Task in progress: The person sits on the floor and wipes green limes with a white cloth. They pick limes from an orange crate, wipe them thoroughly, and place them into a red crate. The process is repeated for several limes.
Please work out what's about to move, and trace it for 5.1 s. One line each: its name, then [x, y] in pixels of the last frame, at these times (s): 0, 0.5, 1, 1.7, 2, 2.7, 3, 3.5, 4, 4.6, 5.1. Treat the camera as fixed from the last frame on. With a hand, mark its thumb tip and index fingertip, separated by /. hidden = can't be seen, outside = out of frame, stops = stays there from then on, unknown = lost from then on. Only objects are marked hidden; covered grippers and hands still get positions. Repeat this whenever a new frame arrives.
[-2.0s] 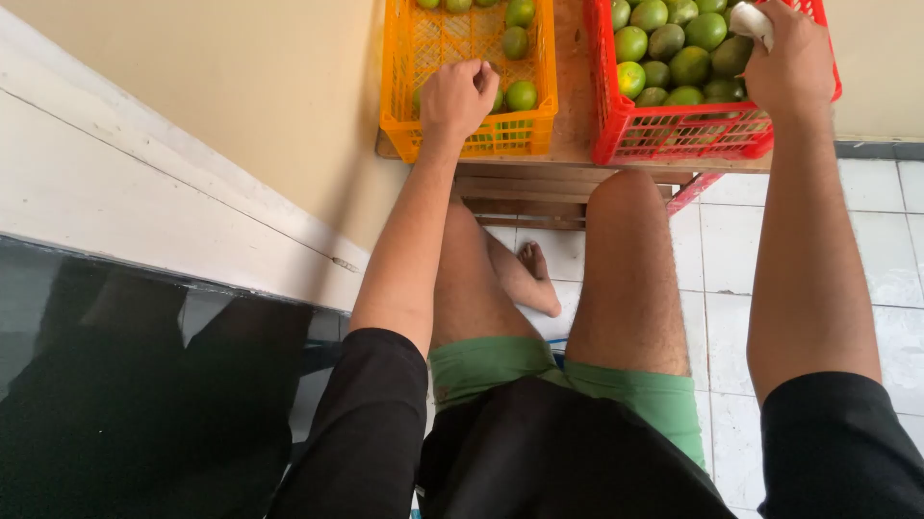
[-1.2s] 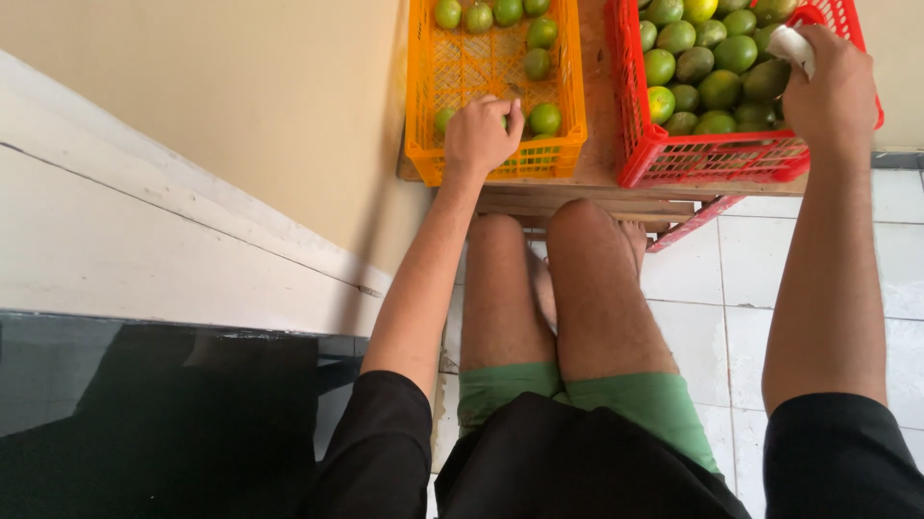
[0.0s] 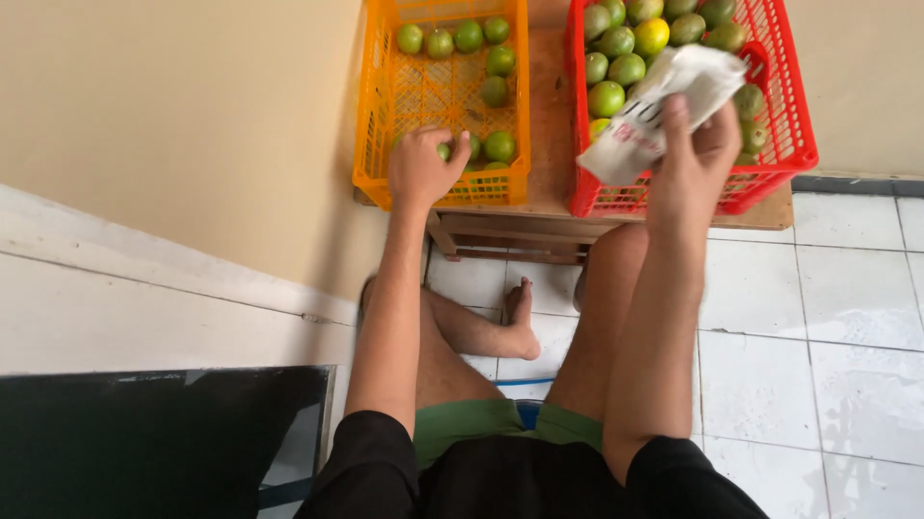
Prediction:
white printed cloth: [661, 110] [597, 150] [586, 160] [607, 178] [609, 162] [615, 130] [630, 117] [651, 136] [641, 154] [651, 159] [641, 185]
green lime with pale patch: [443, 150] [526, 184] [517, 189] [523, 186] [523, 176] [576, 145] [589, 144] [597, 150] [594, 159] [603, 173] [582, 170]
left hand: [466, 133]/[450, 163] [579, 174]/[574, 170] [570, 180]/[563, 192] [586, 182]/[573, 155] [581, 166]/[574, 157] [584, 162]/[572, 112] [598, 169]/[580, 113] [607, 181]/[586, 118] [608, 180]/[596, 136] [610, 203]/[596, 147] [593, 201]/[574, 144]
right hand: [674, 96]/[683, 71] [597, 134]/[647, 89] [565, 203]/[587, 129] [588, 173]/[608, 150] [620, 160]/[606, 111] [612, 157]/[609, 108] [649, 140]/[629, 93] [669, 181]/[633, 118] [625, 189]/[624, 133] [649, 186]/[626, 135] [603, 214]/[617, 161]

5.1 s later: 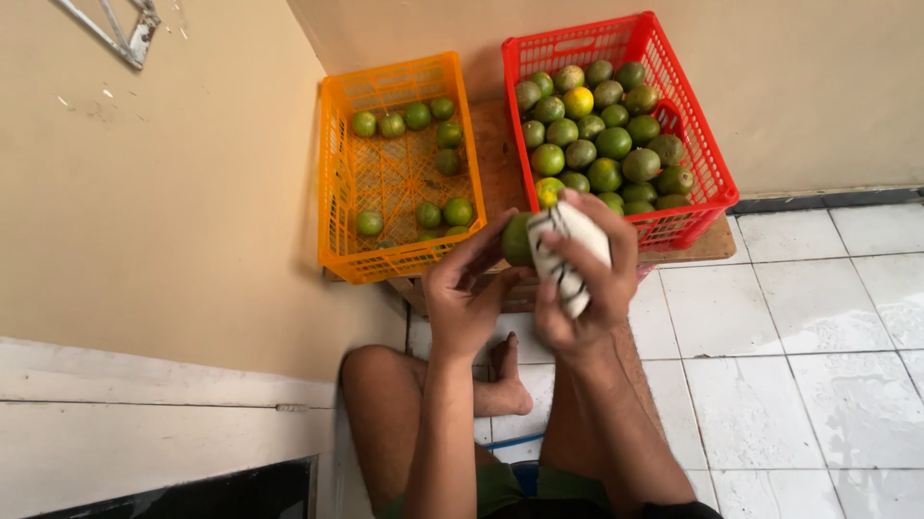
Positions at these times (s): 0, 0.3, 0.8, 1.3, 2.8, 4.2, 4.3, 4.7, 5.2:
white printed cloth: [569, 252] [535, 263] [549, 246] [574, 221] [566, 230] [547, 220] [538, 217] [536, 204] [534, 234]
green lime with pale patch: [521, 239] [519, 248] [516, 262] [518, 251] [523, 249] [512, 251] [504, 242] [504, 239] [536, 269]
left hand: [536, 265]/[509, 217] [524, 283]/[500, 237] [522, 288]/[496, 237] [534, 283]/[499, 227] [536, 280]/[505, 228] [528, 276]/[487, 231] [516, 264]/[479, 229] [529, 259]/[479, 212] [557, 302]/[479, 195]
right hand: [540, 282]/[545, 233] [512, 303]/[507, 252] [562, 258]/[530, 221] [583, 229]/[570, 196] [585, 268]/[552, 207] [553, 226]/[524, 190] [536, 235]/[519, 185] [547, 225]/[522, 181] [530, 282]/[543, 203]

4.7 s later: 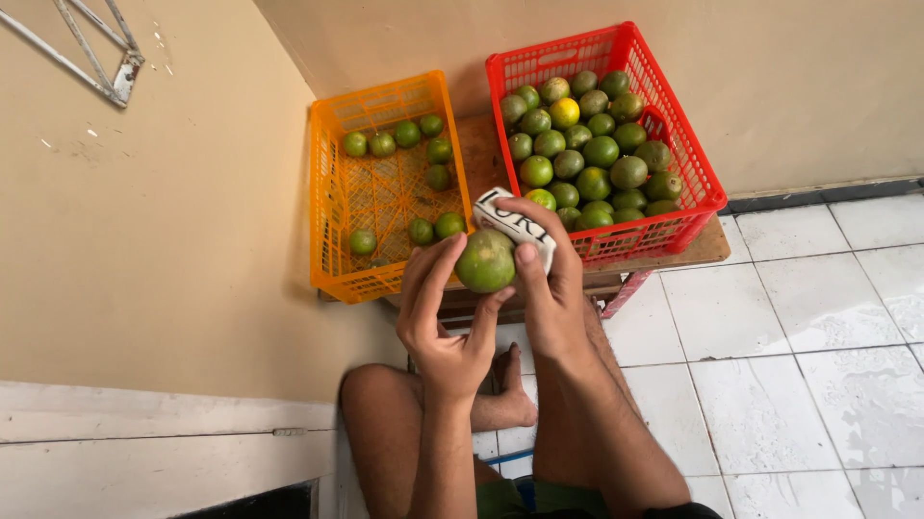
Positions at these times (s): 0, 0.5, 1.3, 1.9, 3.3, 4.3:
white printed cloth: [515, 225] [520, 252] [466, 261] [488, 262] [509, 275] [494, 274]
green lime with pale patch: [485, 261] [522, 287] [504, 264] [517, 269] [558, 275] [520, 252]
left hand: [512, 279]/[458, 235] [540, 324]/[456, 220] [474, 280]/[461, 249] [496, 307]/[468, 236] [502, 307]/[496, 253] [488, 269]/[447, 216]
right hand: [527, 246]/[501, 202] [517, 302]/[528, 220] [481, 309]/[497, 223] [496, 303]/[522, 235] [571, 319]/[556, 227] [562, 241]/[515, 209]

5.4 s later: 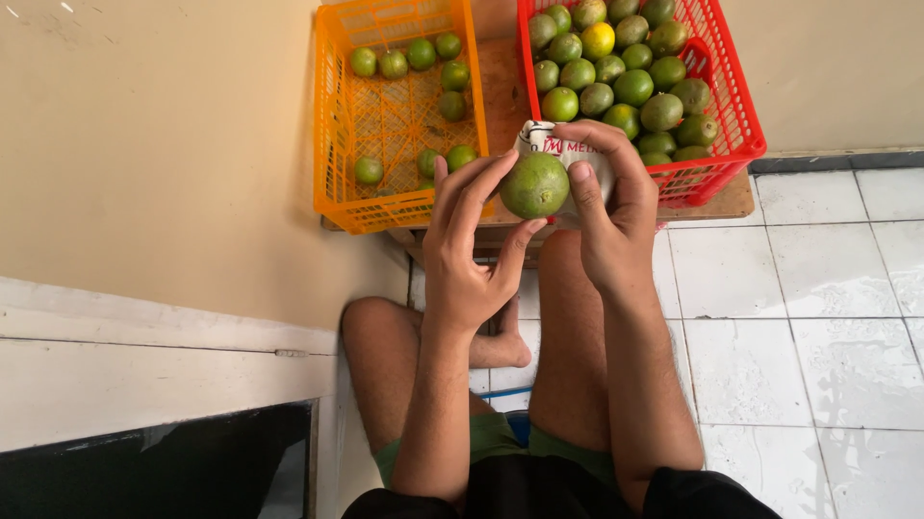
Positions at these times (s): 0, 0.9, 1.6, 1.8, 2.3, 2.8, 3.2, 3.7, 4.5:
white printed cloth: [563, 156] [548, 171] [567, 157] [531, 193] [561, 197] [564, 168] [566, 170] [564, 191] [735, 200]
green lime with pale patch: [534, 185] [521, 189] [517, 194] [514, 196] [505, 199] [520, 195] [526, 198] [541, 217] [582, 185]
left hand: [545, 216]/[512, 153] [536, 212]/[512, 160] [536, 219]/[498, 168] [527, 217]/[495, 176] [538, 224]/[501, 170] [538, 225]/[506, 163] [543, 228]/[511, 169] [557, 236]/[557, 207] [594, 196]/[577, 150]
right hand: [580, 160]/[561, 130] [522, 228]/[512, 142] [570, 174]/[541, 137] [486, 236]/[490, 177] [521, 248]/[530, 177] [603, 159]/[549, 126] [597, 161]/[547, 137] [580, 153]/[519, 162] [726, 167]/[731, 186]

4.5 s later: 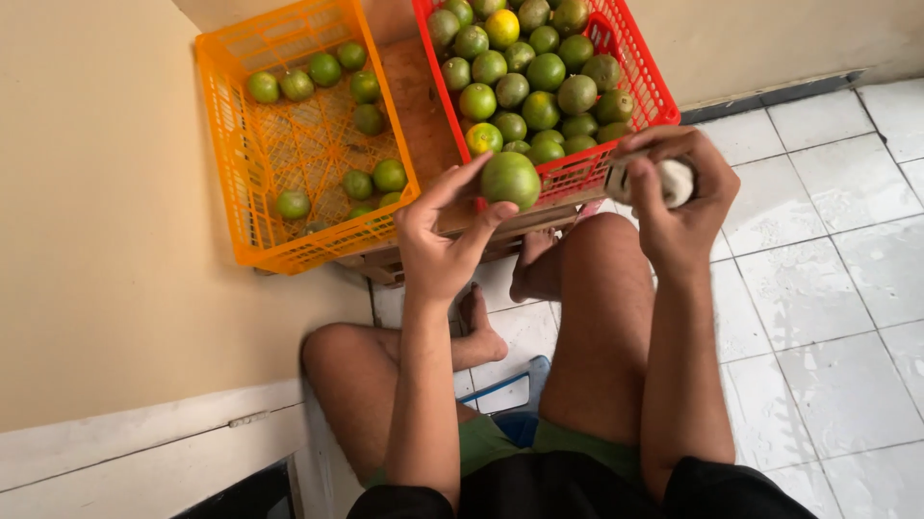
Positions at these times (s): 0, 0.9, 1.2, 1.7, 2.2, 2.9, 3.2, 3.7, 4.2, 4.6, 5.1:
white printed cloth: [653, 182] [546, 114] [551, 112] [555, 112] [556, 115] [556, 115] [554, 116] [554, 118] [553, 113] [437, 145] [447, 143]
green lime with pale patch: [510, 182] [533, 123] stops
left hand: [514, 205]/[488, 157] [389, 182]/[373, 181] [387, 185]/[364, 185] [355, 203]/[349, 170] [353, 198]/[348, 180] [359, 199]/[349, 191] [356, 197]/[347, 196] [342, 197]/[354, 204] [344, 203]/[328, 210] [346, 204]/[330, 213] [375, 202]/[354, 180]
right hand: [638, 151]/[647, 168] [516, 134]/[531, 101] [522, 104]/[552, 105] [523, 106]/[553, 108] [526, 110]/[554, 113] [527, 114]/[553, 112] [525, 114]/[553, 114] [525, 114]/[553, 115] [524, 106]/[542, 105] [411, 156]/[421, 147] [422, 150]/[428, 138]

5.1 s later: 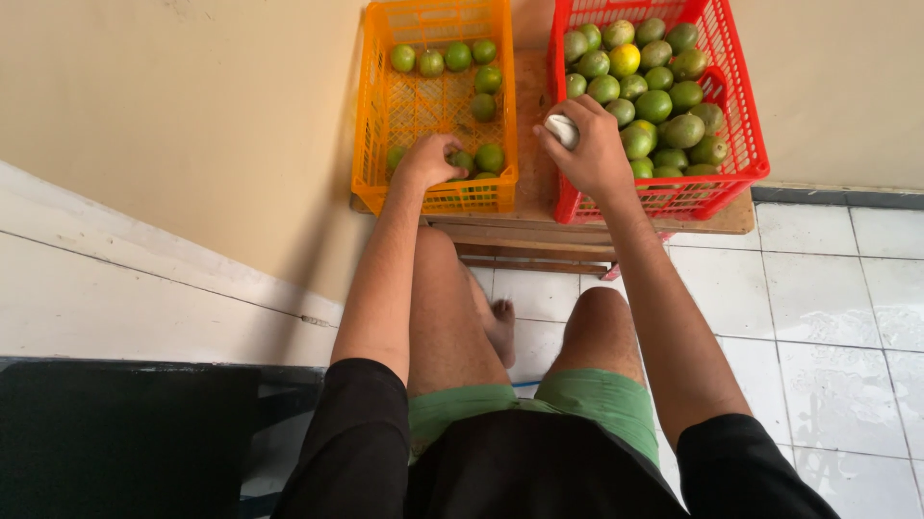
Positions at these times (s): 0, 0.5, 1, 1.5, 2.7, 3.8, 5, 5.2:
white printed cloth: [562, 130] [563, 128] [566, 128] [566, 127] [566, 127] [658, 136] [681, 182] [681, 177]
green lime: [461, 163] [457, 162] [448, 146] [448, 141] [436, 125] [515, 144] [647, 211] [652, 212]
left hand: [472, 171]/[459, 148] [467, 171]/[455, 151] [463, 155]/[451, 139] [462, 150]/[456, 136] [447, 135]/[443, 123] [533, 166]/[512, 119] [649, 217]/[660, 178] [647, 215]/[667, 182]
right hand: [539, 129]/[546, 121] [539, 126]/[550, 125] [540, 127]/[551, 126] [541, 127]/[552, 125] [545, 127]/[545, 116] [642, 133]/[669, 91] [729, 221]/[666, 142] [720, 214]/[666, 145]

